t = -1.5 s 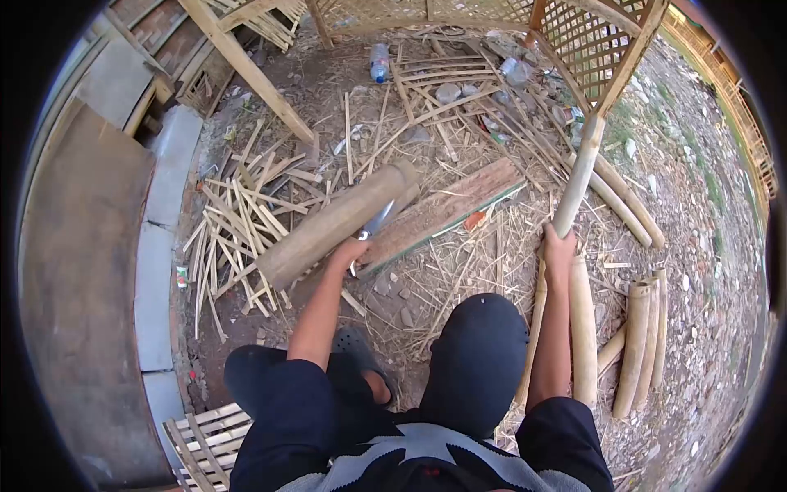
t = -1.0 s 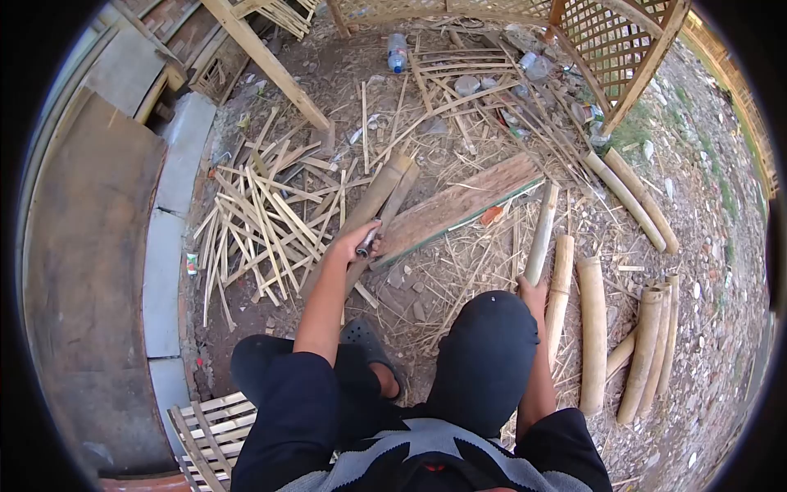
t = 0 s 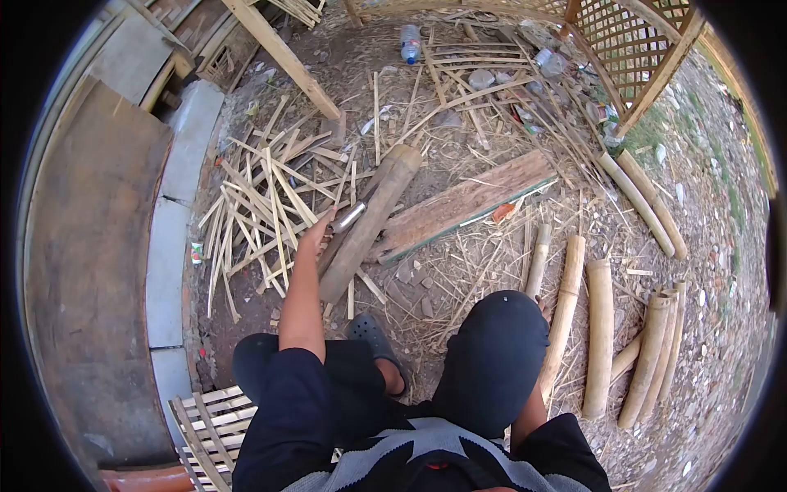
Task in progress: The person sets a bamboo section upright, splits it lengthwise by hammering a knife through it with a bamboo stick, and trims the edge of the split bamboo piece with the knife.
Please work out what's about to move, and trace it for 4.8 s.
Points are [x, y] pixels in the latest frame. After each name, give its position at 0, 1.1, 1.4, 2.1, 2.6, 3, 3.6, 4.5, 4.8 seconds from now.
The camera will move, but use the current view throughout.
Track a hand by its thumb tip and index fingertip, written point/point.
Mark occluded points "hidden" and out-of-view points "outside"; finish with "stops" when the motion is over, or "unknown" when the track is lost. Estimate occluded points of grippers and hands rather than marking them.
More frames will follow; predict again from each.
machete knife with shiny handle: [348, 218] [423, 238] [424, 241] [442, 204] stops
split bamboo half: [357, 215] [397, 235] [394, 242] [407, 253] [408, 255] [399, 252] [364, 245] [384, 206] [416, 218]
split bamboo half: [371, 225] [408, 240] [405, 245] [441, 241] [448, 241] [448, 241] [488, 238] [491, 210] [454, 192]
left hand: [337, 208]/[334, 223] [394, 242]/[371, 239] [389, 242]/[375, 248] [401, 270]/[388, 261] [399, 271]/[391, 266] [388, 264]/[384, 268] [345, 251]/[342, 251] [373, 216]/[370, 216] [407, 222]/[401, 222]
right hand: [520, 305]/[539, 299] [419, 268]/[424, 263] [419, 268]/[421, 264] [434, 244]/[459, 225] [457, 245]/[466, 234] [460, 248]/[463, 241] [500, 229]/[497, 215] [503, 209]/[507, 196] [463, 192]/[465, 181]

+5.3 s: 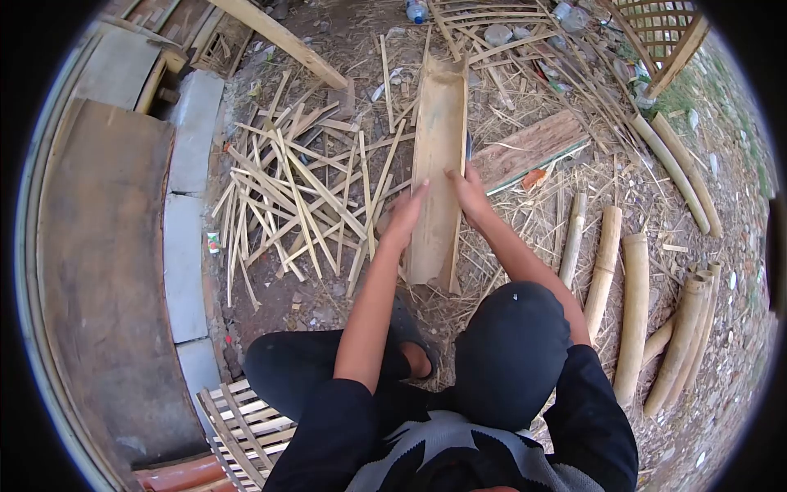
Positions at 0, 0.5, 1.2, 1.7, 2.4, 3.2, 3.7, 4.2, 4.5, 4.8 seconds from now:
split bamboo half: [421, 203] [414, 204] [395, 199] [395, 205] [395, 205] [395, 205] [390, 196] [391, 201] [391, 201] [383, 208]
split bamboo half: [439, 170] [436, 188] [404, 189] [404, 199] [404, 205] [404, 207] [412, 210] [410, 198] [413, 205] [417, 210]
left hand: [423, 180]/[431, 185] [412, 218]/[394, 211] [424, 229]/[410, 227] [431, 237]/[412, 231] [427, 242]/[412, 239] [418, 239]/[414, 240] [407, 229]/[405, 233] [422, 234]/[410, 235] [419, 238]/[413, 238] [399, 236]/[396, 237]
right hand: [447, 169]/[449, 156] [494, 239]/[498, 227] [627, 287]/[620, 268] [559, 319]/[561, 277] [454, 348]/[469, 323] [459, 345]/[470, 320] [462, 342]/[472, 317] unknown

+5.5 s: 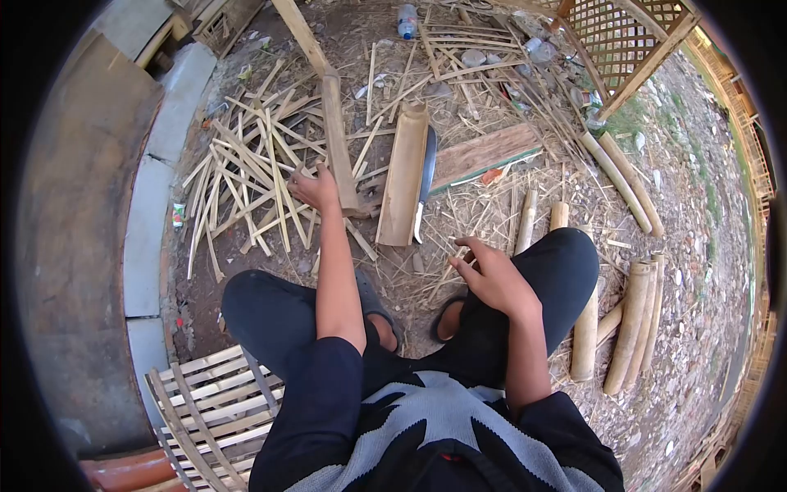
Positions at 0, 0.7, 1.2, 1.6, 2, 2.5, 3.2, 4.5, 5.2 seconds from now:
split bamboo half: [338, 145] [349, 158] stops
split bamboo half: [403, 175] [402, 175] [414, 170] [418, 152] [407, 133] [397, 115] [377, 108] [378, 116] [369, 122]
left hand: [318, 163]/[303, 167] [388, 233]/[375, 232] [399, 213]/[378, 193] [402, 173]/[415, 167] [381, 109]/[390, 118] [372, 64]/[368, 78] [337, 35]/[332, 64] [334, 41]/[342, 52] [321, 50]/[334, 66]
right hand: [457, 261]/[463, 247] [454, 263]/[461, 246] [454, 264]/[460, 247] [459, 267]/[464, 250] [457, 269]/[462, 252] [456, 267]/[464, 252] [449, 263]/[456, 249] [411, 248]/[430, 235] [401, 226]/[411, 221]

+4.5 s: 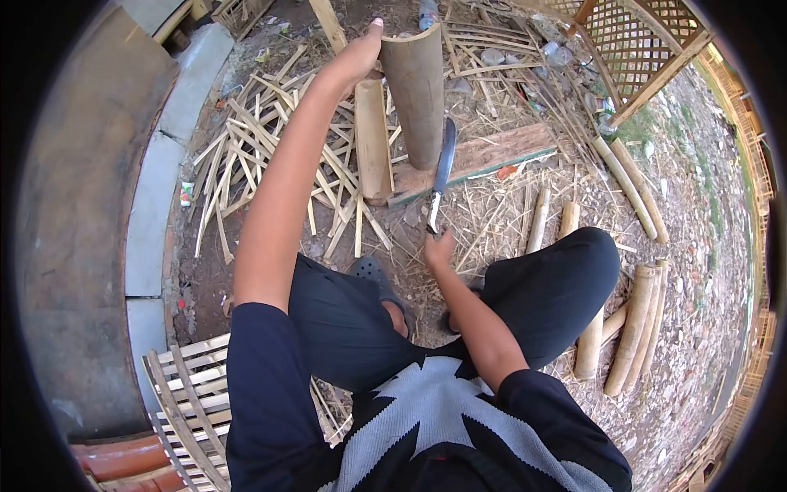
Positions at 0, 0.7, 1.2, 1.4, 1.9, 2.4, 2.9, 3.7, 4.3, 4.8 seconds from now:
machete knife with shiny handle: [443, 172] [440, 171] [446, 160] [472, 161] [470, 157] [500, 58] [510, 38] [460, 42] [477, 45] [473, 34]
left hand: [381, 21]/[382, 35] [368, 28]/[373, 47] [351, 30]/[365, 49] [356, 29]/[375, 43] [354, 29]/[375, 48] [363, 21]/[380, 49] [378, 12]/[390, 40] [377, 11]/[390, 32] [408, 13]/[403, 28] [425, 19]/[388, 25]
right hand: [428, 237]/[447, 225] [419, 214]/[428, 211] [425, 176]/[433, 192] [467, 184]/[485, 193] [465, 171]/[476, 177] [506, 89]/[508, 101] [511, 75]/[519, 92] [491, 98]/[494, 93] [498, 98]/[502, 95] [496, 89]/[499, 100]

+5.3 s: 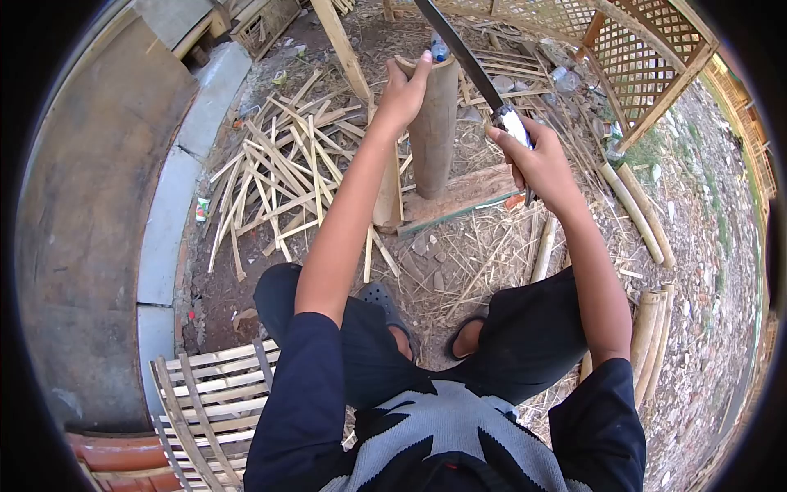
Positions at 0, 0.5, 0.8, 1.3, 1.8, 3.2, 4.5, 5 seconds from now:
left hand: [429, 55]/[395, 61] [426, 55]/[405, 62] [426, 56]/[398, 54] [426, 55]/[406, 62] [428, 54]/[407, 63] [429, 58]/[403, 54] [428, 60]/[413, 65] [432, 61]/[405, 57]

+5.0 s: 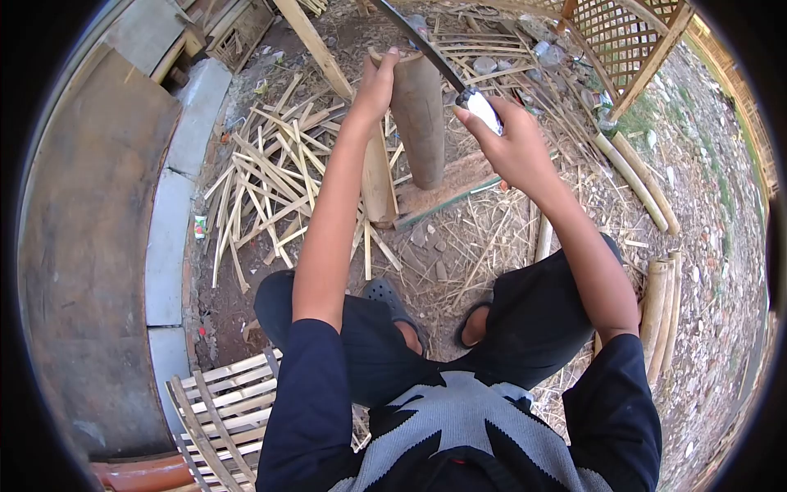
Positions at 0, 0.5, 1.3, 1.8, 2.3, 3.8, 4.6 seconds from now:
machete knife with shiny handle: [444, 68] [483, 51] [450, 65] [454, 64] [465, 59] [459, 79] [463, 79]
split bamboo half: [418, 121] [418, 117] [420, 118] [421, 119] [426, 119] [428, 124] [428, 95]
right hand: [461, 114]/[475, 120] [484, 82]/[491, 104] [468, 107]/[482, 118] [469, 107]/[484, 114] [476, 97]/[485, 119] [461, 121]/[476, 143] [442, 119]/[447, 144]

